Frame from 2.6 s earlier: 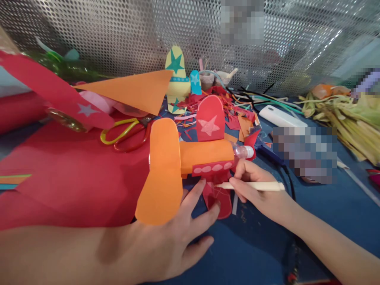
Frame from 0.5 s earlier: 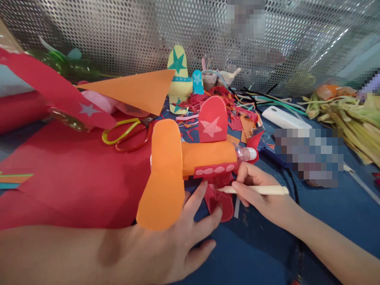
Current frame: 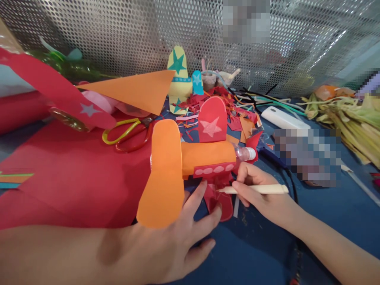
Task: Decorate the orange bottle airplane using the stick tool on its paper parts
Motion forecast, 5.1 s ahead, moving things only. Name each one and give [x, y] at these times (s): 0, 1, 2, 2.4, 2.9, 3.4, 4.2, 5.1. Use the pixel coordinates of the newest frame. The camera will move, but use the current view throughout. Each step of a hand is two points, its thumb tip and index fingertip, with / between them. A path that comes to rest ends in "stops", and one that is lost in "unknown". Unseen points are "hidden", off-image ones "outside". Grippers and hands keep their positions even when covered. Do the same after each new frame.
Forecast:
cream-white marker pen: [253, 189] [254, 189] [254, 187] [253, 189] [254, 188] [253, 189] [261, 185] [252, 186]
right hand: [231, 182]/[243, 189] [233, 182]/[244, 189] [233, 180]/[245, 188] [232, 182]/[244, 191] [233, 180]/[244, 189] [233, 180]/[245, 187] [240, 170]/[243, 183] [232, 179]/[243, 187]

